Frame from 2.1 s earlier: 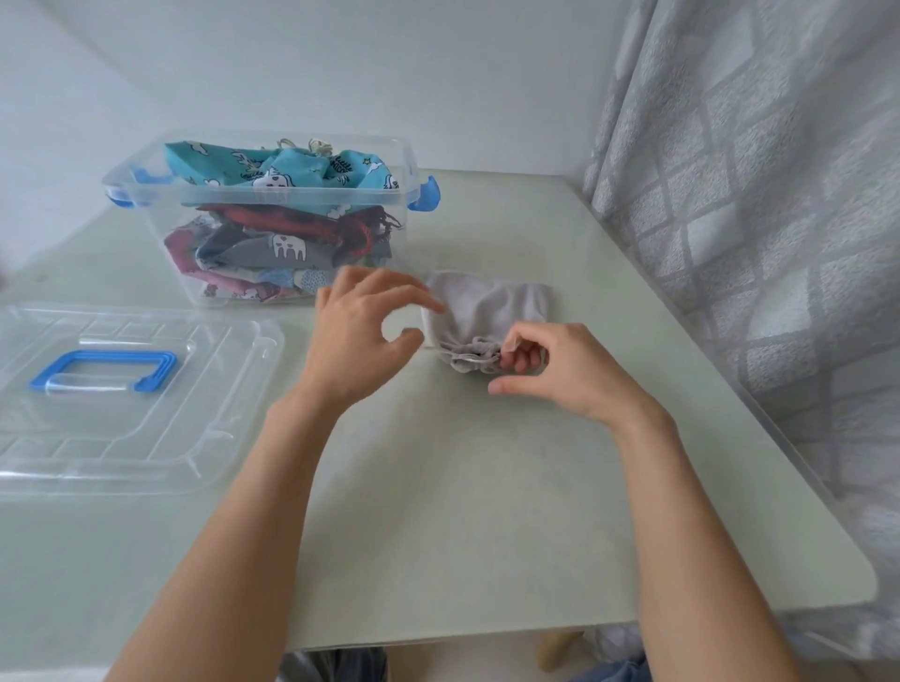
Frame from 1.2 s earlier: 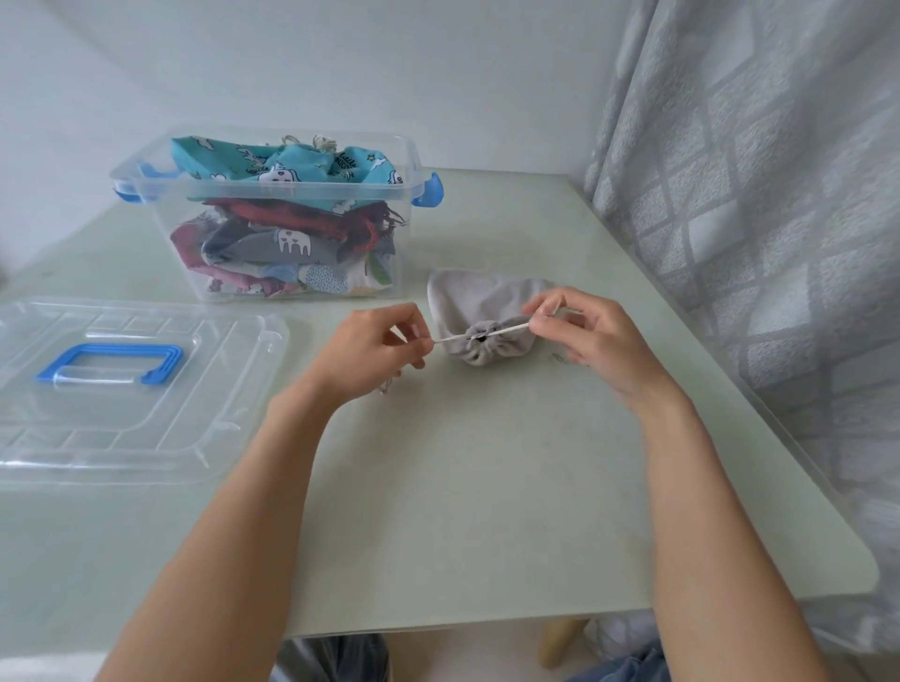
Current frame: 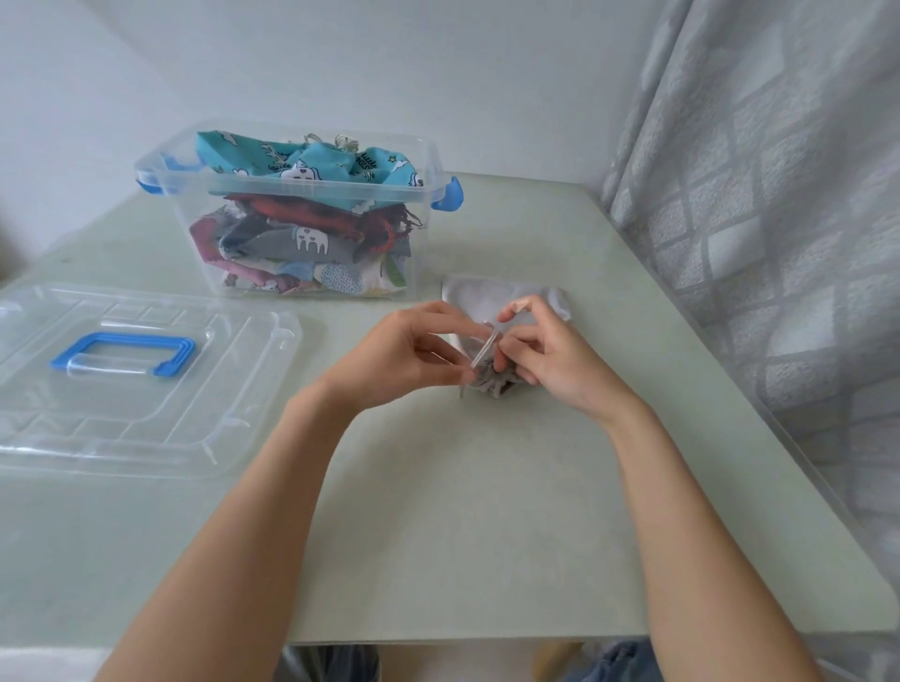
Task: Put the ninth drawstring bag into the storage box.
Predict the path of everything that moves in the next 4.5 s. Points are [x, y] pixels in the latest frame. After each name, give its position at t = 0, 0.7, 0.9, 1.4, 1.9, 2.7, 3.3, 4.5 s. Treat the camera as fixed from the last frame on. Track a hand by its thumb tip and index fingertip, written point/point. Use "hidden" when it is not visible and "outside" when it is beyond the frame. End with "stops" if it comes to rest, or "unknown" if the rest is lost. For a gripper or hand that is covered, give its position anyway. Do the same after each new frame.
grey drawstring bag: [501, 326] [506, 323] [503, 324] [507, 325] [506, 323] [495, 323] [498, 322] [526, 338]
left hand: [471, 379]/[494, 330] [492, 342]/[476, 322] [487, 344]/[483, 332] [497, 368]/[490, 347] [497, 342]/[495, 346] [490, 321]/[504, 311] [474, 322]/[476, 320] [510, 372]/[513, 366]
right hand: [501, 339]/[501, 325] [491, 332]/[497, 348] [495, 327]/[500, 350] [499, 325]/[498, 338] [506, 343]/[506, 332] [509, 312]/[509, 312] [515, 320]/[526, 322] [605, 371]/[625, 376]

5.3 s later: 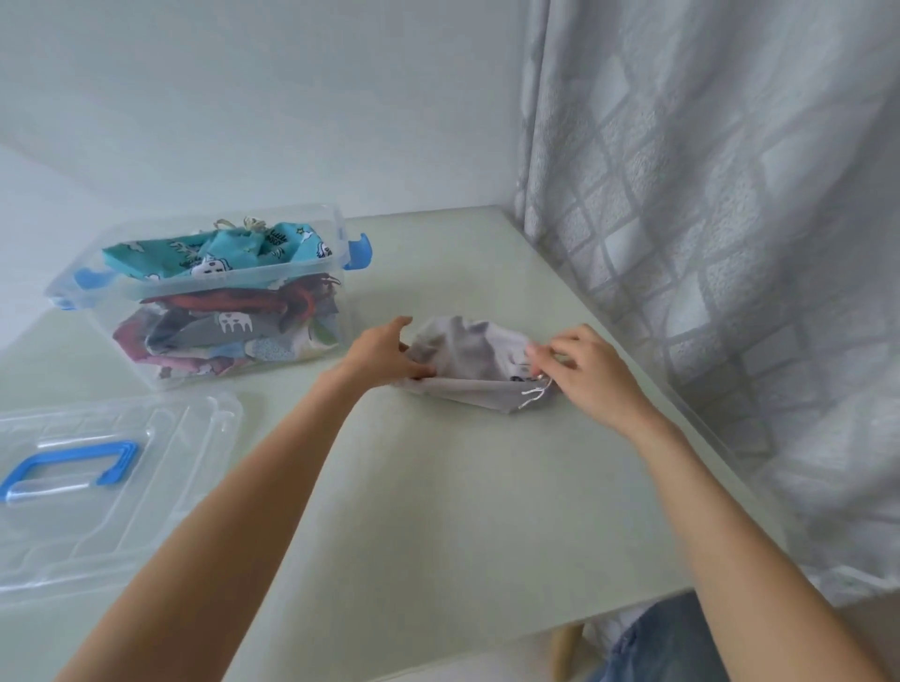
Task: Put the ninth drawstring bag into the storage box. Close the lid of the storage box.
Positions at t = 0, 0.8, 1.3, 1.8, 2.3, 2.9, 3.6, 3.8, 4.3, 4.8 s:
grey drawstring bag: [474, 361] [347, 339] [204, 229] [235, 251] [221, 250] stops
clear plastic lid with blue handle: [73, 489] [73, 489] [73, 489] [73, 489] [73, 489] [85, 495] [184, 252] [193, 224] [224, 247] [218, 246]
left hand: [434, 368]/[411, 317] [270, 369]/[253, 302] [126, 223]/[116, 209] [228, 270]/[225, 206] [106, 255]/[125, 247] outside [8, 299]/outside [25, 254]/[20, 218] [82, 266]/[81, 239] [78, 259]/[82, 239]
right hand: [526, 355]/[532, 375] [429, 310]/[420, 264] [274, 197]/[274, 173] [273, 280]/[263, 231] [197, 257]/[185, 249] [191, 464]/[206, 398] [299, 232]/[295, 178] [300, 200]/[299, 159] [334, 228]/[326, 200] [317, 232]/[362, 210]

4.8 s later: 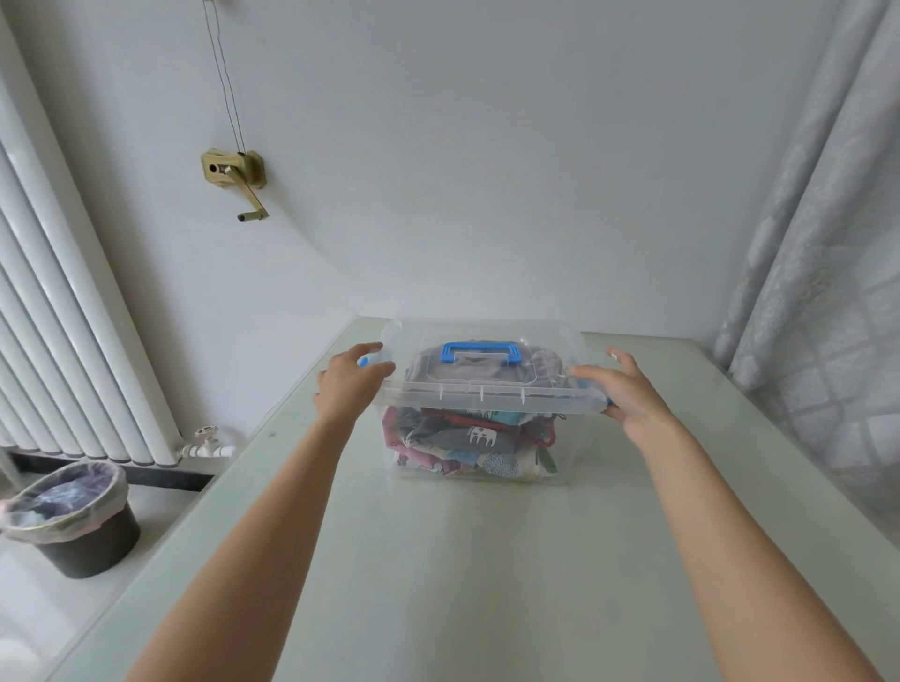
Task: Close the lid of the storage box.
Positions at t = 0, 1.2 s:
right hand: [569, 366]/[603, 347] [554, 386]/[577, 356]

